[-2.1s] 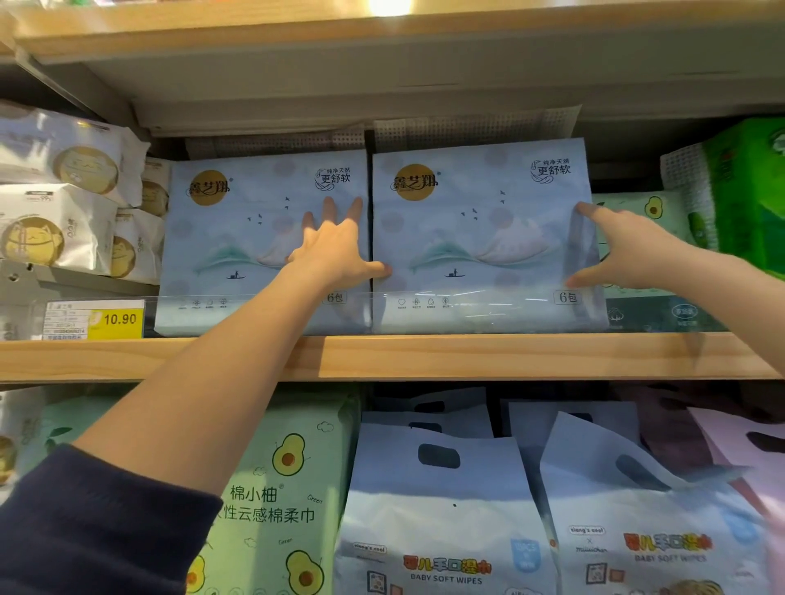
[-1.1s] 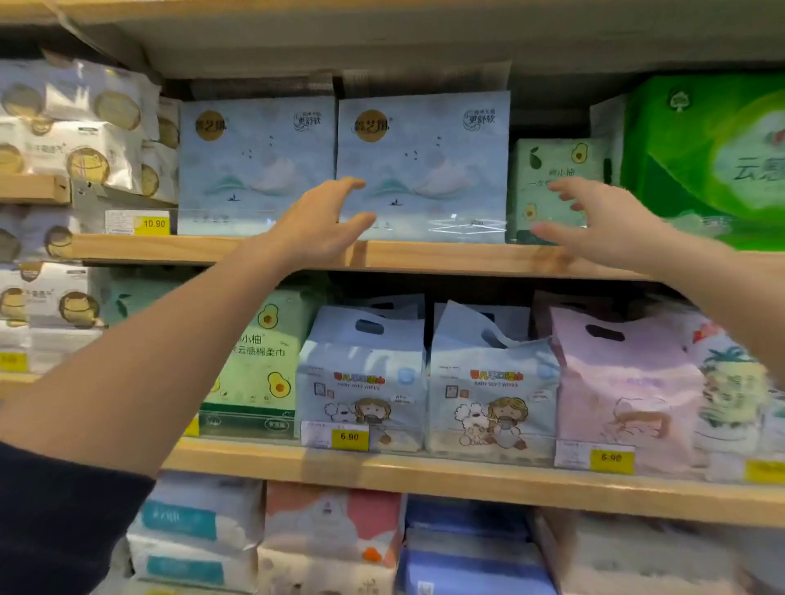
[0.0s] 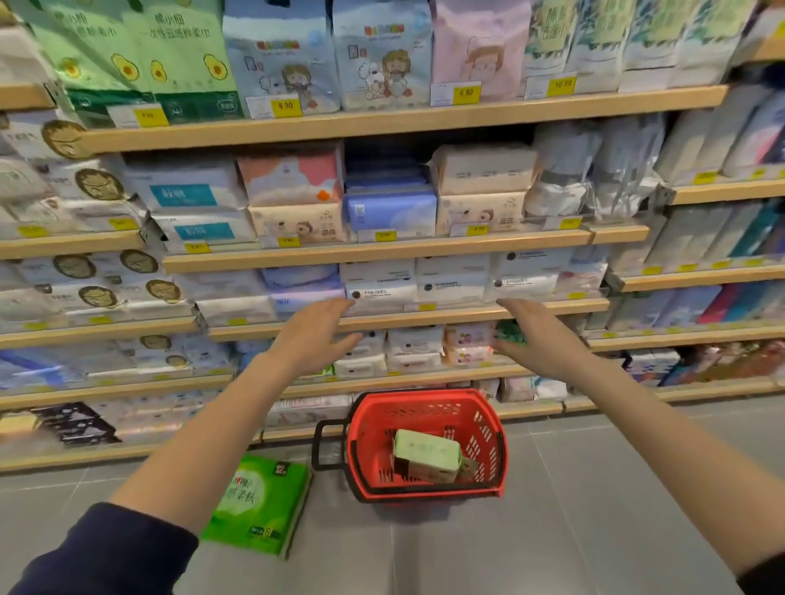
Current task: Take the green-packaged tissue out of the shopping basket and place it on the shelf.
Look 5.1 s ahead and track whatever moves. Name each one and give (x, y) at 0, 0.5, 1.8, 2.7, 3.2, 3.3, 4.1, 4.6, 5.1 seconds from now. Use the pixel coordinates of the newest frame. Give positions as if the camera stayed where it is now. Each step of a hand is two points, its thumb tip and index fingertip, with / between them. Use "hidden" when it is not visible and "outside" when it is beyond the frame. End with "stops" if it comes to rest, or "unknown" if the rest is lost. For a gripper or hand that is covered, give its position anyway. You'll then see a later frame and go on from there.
light green avocado-print tissue pack: (428, 455) (428, 455) (428, 455) (427, 419) (440, 337) (447, 307) outside outside outside
left hand: (361, 331)/(353, 294) (407, 438)/(391, 403) (413, 461)/(434, 437) (421, 436)/(429, 400) (428, 352)/(419, 315) (430, 323)/(418, 286) outside outside outside
right hand: (489, 340)/(498, 295) (506, 437)/(508, 393) (452, 451)/(455, 433) (455, 451)/(459, 430) (451, 371)/(474, 336) (451, 339)/(480, 298) outside outside outside

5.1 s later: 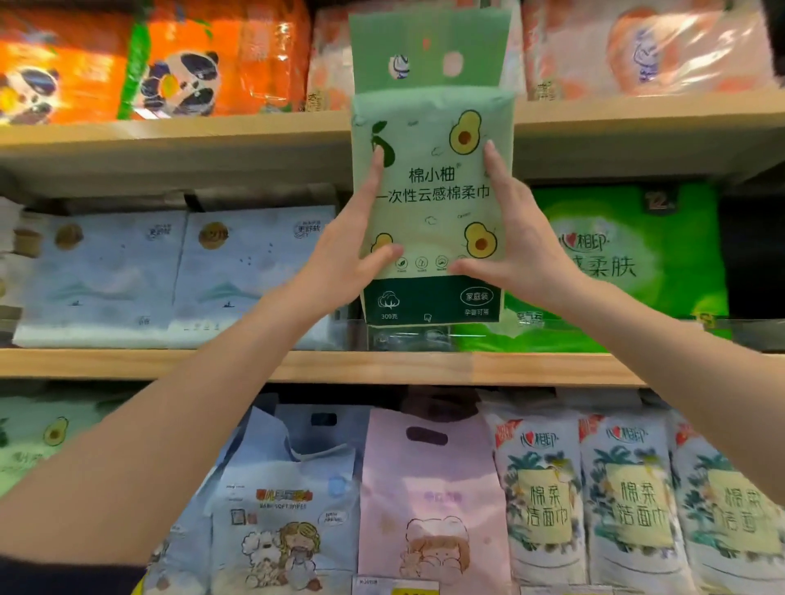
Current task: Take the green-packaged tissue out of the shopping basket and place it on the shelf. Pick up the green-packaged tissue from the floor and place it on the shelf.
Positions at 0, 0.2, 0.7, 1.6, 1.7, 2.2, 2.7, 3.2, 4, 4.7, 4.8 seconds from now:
light green avocado-print tissue pack: (430, 184) (421, 194) (415, 206) (402, 270) (399, 270) (398, 269) (388, 265) (388, 265) hidden hidden hidden
left hand: (405, 244)/(381, 144) (398, 244)/(373, 156) (392, 252)/(371, 168) (377, 301)/(377, 236) (371, 302)/(374, 237) (379, 298)/(365, 237) (344, 308)/(331, 263) (116, 491)/(127, 404) unknown
right hand: (450, 264)/(488, 142) (436, 264)/(477, 149) (424, 273)/(465, 166) (431, 319)/(431, 235) (433, 319)/(430, 237) (429, 313)/(431, 239) (417, 312)/(426, 247) (393, 475)/(409, 388) unknown

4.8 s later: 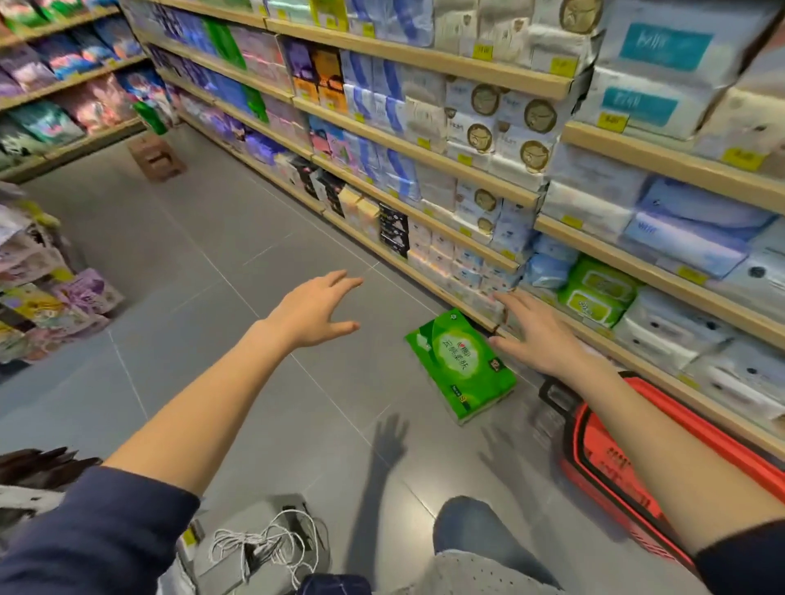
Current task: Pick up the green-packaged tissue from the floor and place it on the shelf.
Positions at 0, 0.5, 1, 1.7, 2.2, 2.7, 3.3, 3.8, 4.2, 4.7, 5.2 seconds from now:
large bright green tissue multipack: (461, 362) (461, 362) (461, 362) (461, 362) (456, 363) (455, 364) (457, 351) (475, 286) (526, 177) (726, 4) hidden
left hand: (361, 322)/(360, 272) (391, 279)/(396, 246) (394, 250)/(407, 234) (417, 295)/(428, 286) (425, 335)/(436, 323) (433, 341)/(450, 321) (429, 328)/(449, 305) (436, 257)/(464, 223) (459, 149)/(492, 84) (571, 17)/outside unknown
right hand: (487, 337)/(493, 288) (487, 296)/(502, 265) (469, 308)/(496, 295) (459, 346)/(483, 344) (465, 394)/(491, 389) (462, 381)/(494, 384) (464, 376)/(499, 366) (476, 317)/(527, 304) (512, 227)/(588, 174) (656, 140)/outside unknown

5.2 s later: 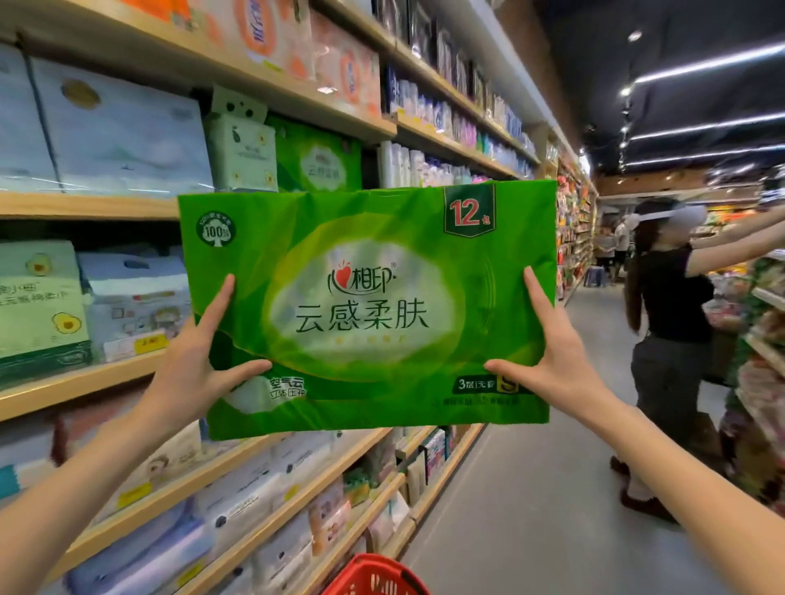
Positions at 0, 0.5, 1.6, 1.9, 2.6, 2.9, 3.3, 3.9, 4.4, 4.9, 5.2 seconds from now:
large bright green tissue multipack: (370, 309) (442, 240) (459, 186) (442, 176) (387, 159) (376, 153) (365, 160) (361, 166) stops
left hand: (270, 365)/(233, 272) (374, 276)/(350, 206) (432, 206)/(432, 165) (416, 195)/(416, 152) (358, 175)/(363, 136) (345, 167)/(344, 130) (332, 176)/(332, 137) (335, 182)/(334, 146) (354, 162)/(352, 132) stops
right hand: (483, 362)/(525, 265) (515, 282)/(557, 219) (485, 216)/(511, 183) (463, 208)/(485, 178) (406, 190)/(425, 161) (394, 181)/(415, 154) (388, 188)/(402, 158) (381, 190)/(397, 165) (375, 170)/(389, 145) stops

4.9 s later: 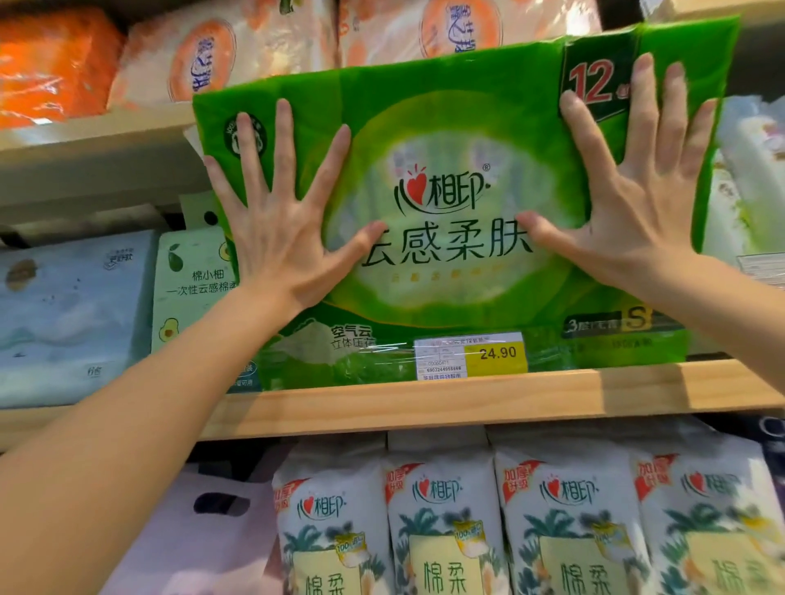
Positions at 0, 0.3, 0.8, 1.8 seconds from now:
large bright green tissue multipack: (460, 221) (461, 219) (457, 254) (454, 239)
left hand: (385, 209)/(337, 119) (384, 212)/(338, 120) (396, 231)/(372, 154) (340, 256)/(324, 205)
right hand: (515, 205)/(569, 89) (516, 205)/(568, 92) (501, 229)/(523, 140) (553, 265)/(551, 199)

